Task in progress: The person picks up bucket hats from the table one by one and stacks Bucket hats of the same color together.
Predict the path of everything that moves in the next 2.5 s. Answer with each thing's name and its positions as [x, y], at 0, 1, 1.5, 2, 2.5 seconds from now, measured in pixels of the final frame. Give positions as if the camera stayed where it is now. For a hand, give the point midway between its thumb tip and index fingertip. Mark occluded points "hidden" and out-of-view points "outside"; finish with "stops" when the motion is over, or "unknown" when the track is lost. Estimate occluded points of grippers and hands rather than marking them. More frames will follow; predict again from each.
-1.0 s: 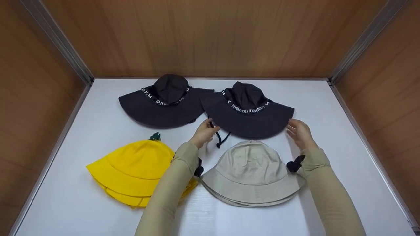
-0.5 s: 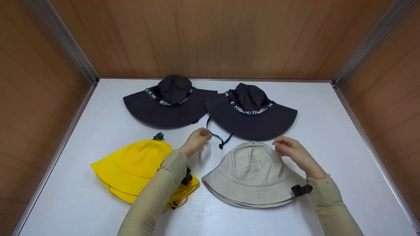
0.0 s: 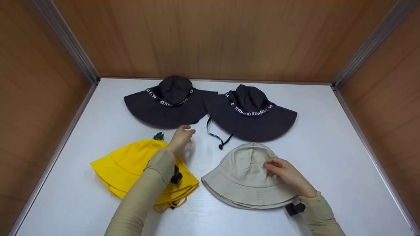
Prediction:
left hand: [190, 129] [149, 119] [151, 121] [154, 122] [158, 120]

